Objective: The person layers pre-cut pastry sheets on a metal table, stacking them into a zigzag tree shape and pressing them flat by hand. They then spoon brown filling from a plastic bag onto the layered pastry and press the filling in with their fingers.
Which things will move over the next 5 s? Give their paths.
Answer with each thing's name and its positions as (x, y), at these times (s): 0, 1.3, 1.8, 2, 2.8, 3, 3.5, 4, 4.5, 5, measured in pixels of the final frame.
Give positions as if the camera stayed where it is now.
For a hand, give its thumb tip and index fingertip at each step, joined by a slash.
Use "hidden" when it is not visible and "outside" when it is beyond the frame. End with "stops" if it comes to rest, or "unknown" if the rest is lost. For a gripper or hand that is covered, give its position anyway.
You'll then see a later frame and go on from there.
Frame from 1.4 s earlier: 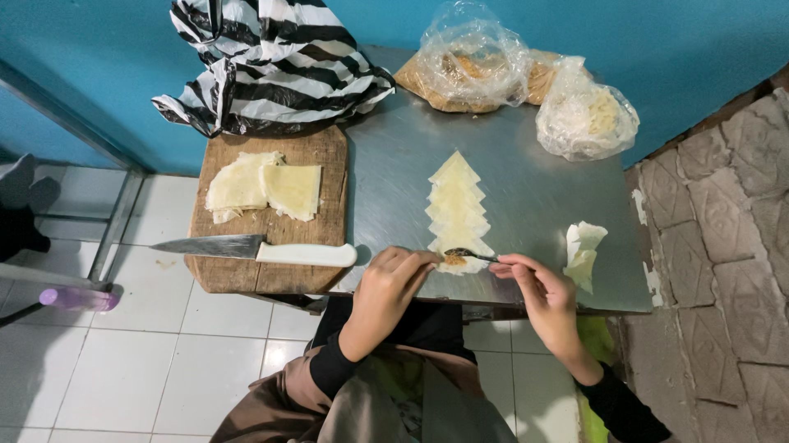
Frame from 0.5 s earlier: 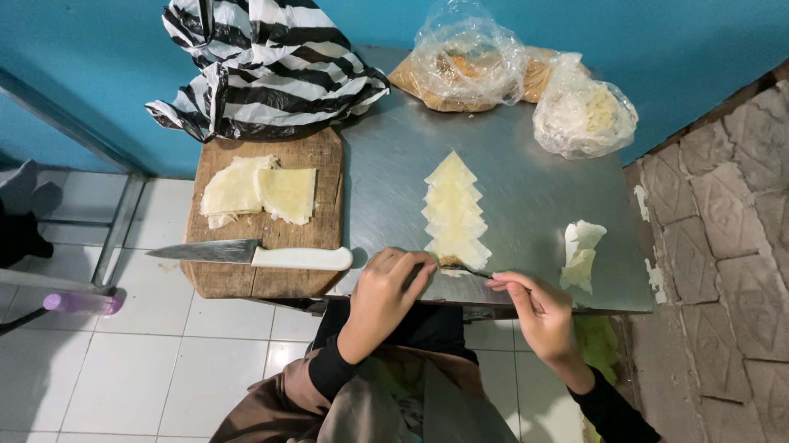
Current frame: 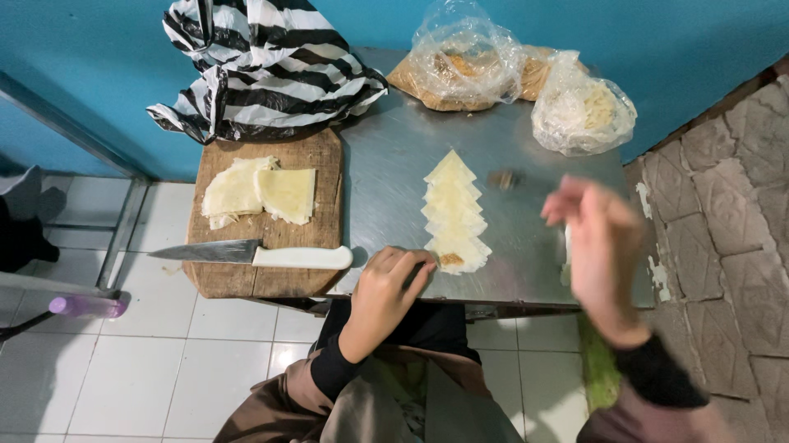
small dark metal spoon: (523, 186) (472, 67) stops
left hand: (431, 267)/(426, 262) (429, 264)/(423, 257) (432, 263)/(428, 256) (432, 265)/(432, 254) (439, 268)/(441, 251) (439, 269)/(441, 254) (441, 267)/(443, 249) (431, 283)/(444, 259) (440, 283)/(439, 260) (435, 273)/(438, 259)
right hand: (597, 199)/(570, 192) (491, 272)/(490, 257) (484, 266)/(490, 254) (481, 266)/(488, 256) (460, 258)/(464, 248) (460, 260)/(463, 250) (458, 266)/(459, 254) (464, 270)/(461, 256) (477, 279)/(460, 262) (479, 278)/(464, 265)

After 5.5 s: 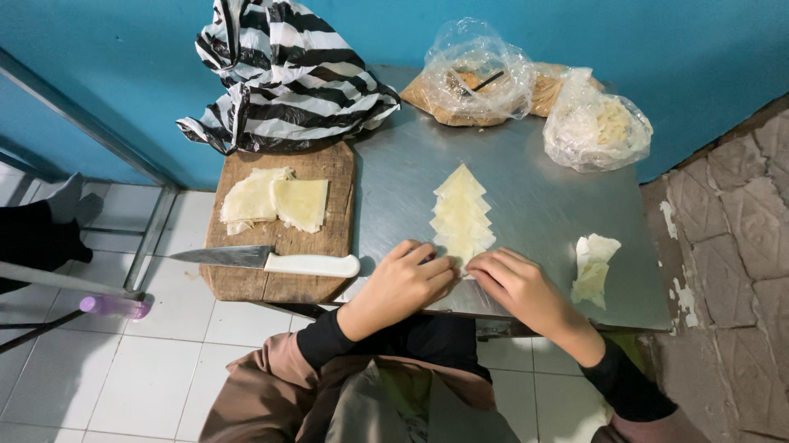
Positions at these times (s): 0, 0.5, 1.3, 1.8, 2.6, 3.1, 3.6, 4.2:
left hand: (454, 284)/(449, 272) (453, 270)/(449, 262) (443, 275)/(451, 259) (446, 265)/(446, 255) (449, 269)/(448, 257) (451, 261)/(445, 253) (452, 255)/(442, 248) (450, 266)/(452, 251)
right hand: (472, 275)/(472, 265) (471, 278)/(465, 266) (471, 278)/(468, 265) (469, 264)/(468, 258) (469, 275)/(467, 261) (469, 264)/(467, 256) (466, 259)/(464, 251) (471, 267)/(468, 255)

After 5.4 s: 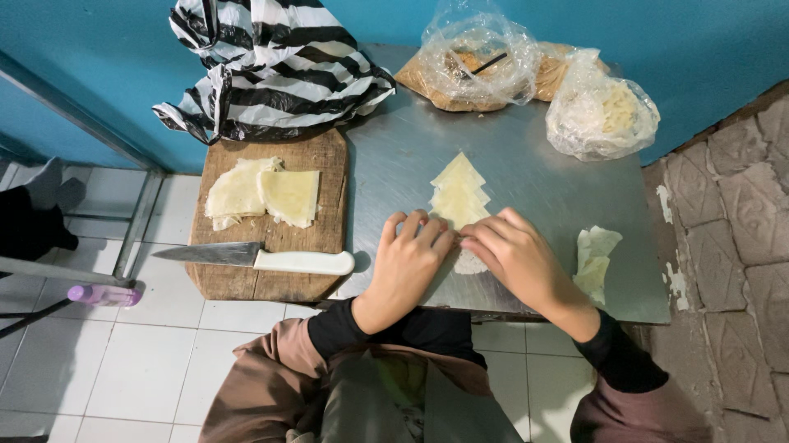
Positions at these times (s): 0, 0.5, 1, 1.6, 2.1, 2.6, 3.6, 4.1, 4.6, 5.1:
thin pale pastry sheet: (457, 236) (456, 233) (456, 228) (452, 225) (453, 220) (465, 205) (535, 318) (501, 317) hidden hidden
left hand: (445, 246)/(447, 235) (444, 241)/(443, 229) (437, 238)/(445, 223) (446, 244)/(441, 212) (440, 238)/(436, 215) (445, 241)/(439, 222) (440, 239)/(436, 225) stops
right hand: (465, 247)/(465, 235) (464, 244)/(463, 233) (465, 236)/(462, 226) (470, 239)/(460, 220) (482, 234)/(457, 220) (466, 215)/(462, 198) (552, 331)/(547, 320) (492, 304)/(498, 302) (486, 264)/(495, 256) (507, 359)/(502, 353)

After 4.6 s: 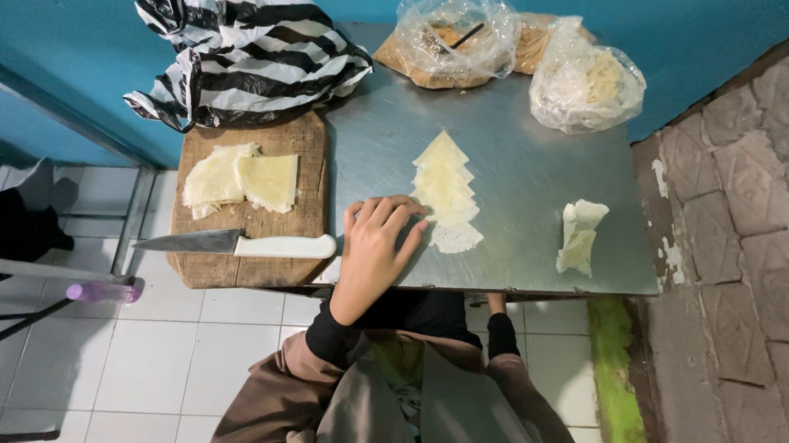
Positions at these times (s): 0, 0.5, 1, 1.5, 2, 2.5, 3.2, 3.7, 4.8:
small dark metal spoon: (462, 39) (462, 39) (462, 39) (466, 37) (480, 41) (502, 24) (486, 223) (483, 227) (503, 186)
left hand: (423, 225)/(419, 212) (419, 222)/(419, 210) (429, 232)/(431, 217) (435, 231)/(432, 222) (433, 232)/(432, 222) (430, 229)/(430, 221) (425, 242)/(422, 227) (426, 243)/(425, 228) (425, 244)/(424, 233)
right hand: (480, 246)/(489, 237) (503, 338)/(498, 333) (527, 165)/(527, 154) (455, 21)/(462, 23) (481, 14)/(473, 36) outside/(515, 12) (516, 211)/(502, 216) (512, 233)/(500, 226) (536, 202)/(526, 196)

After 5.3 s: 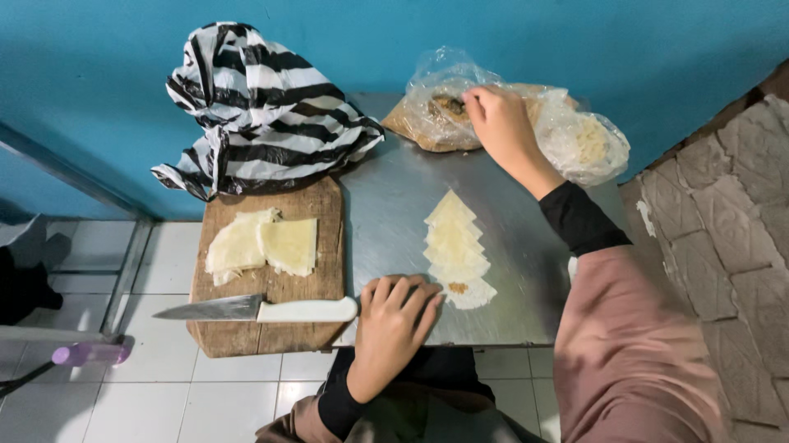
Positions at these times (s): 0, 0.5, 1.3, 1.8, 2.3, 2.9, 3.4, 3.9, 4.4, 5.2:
small dark metal spoon: (465, 102) (479, 96) (491, 104) (493, 214) (490, 278) (483, 282) (484, 282) (484, 291) (484, 284) (491, 114)
right hand: (465, 94)/(466, 94) (500, 80)/(488, 92) (513, 86)/(498, 96) (534, 200)/(515, 206) (530, 278)/(514, 276) (516, 297)/(507, 288) (517, 298)/(507, 291) (520, 303)/(510, 297) (512, 300)/(504, 293) (512, 112)/(505, 108)

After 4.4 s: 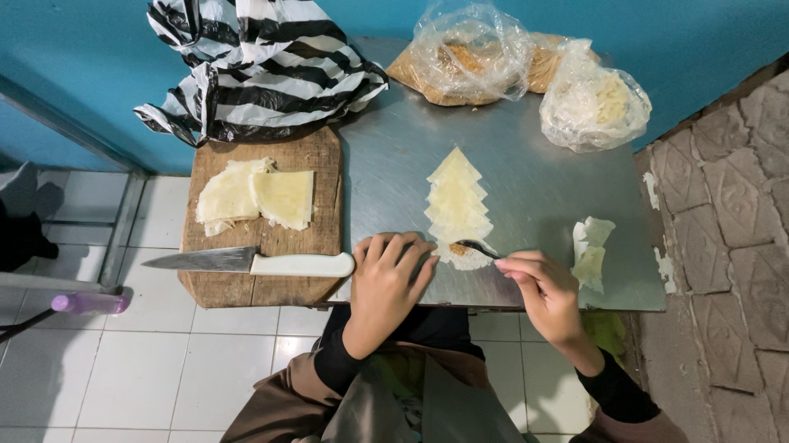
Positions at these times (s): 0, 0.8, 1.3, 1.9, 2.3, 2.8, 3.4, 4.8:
small dark metal spoon: (485, 250) (506, 66) (477, 65) (519, 50) (516, 206) (497, 238) (491, 240) (498, 238)
right hand: (512, 267)/(504, 259) (529, 64)/(522, 60) (488, 51)/(478, 58) (557, 35)/(536, 45) (564, 195)/(540, 201) (533, 241)/(516, 239) (526, 243)/(509, 239) (537, 239)/(518, 237)

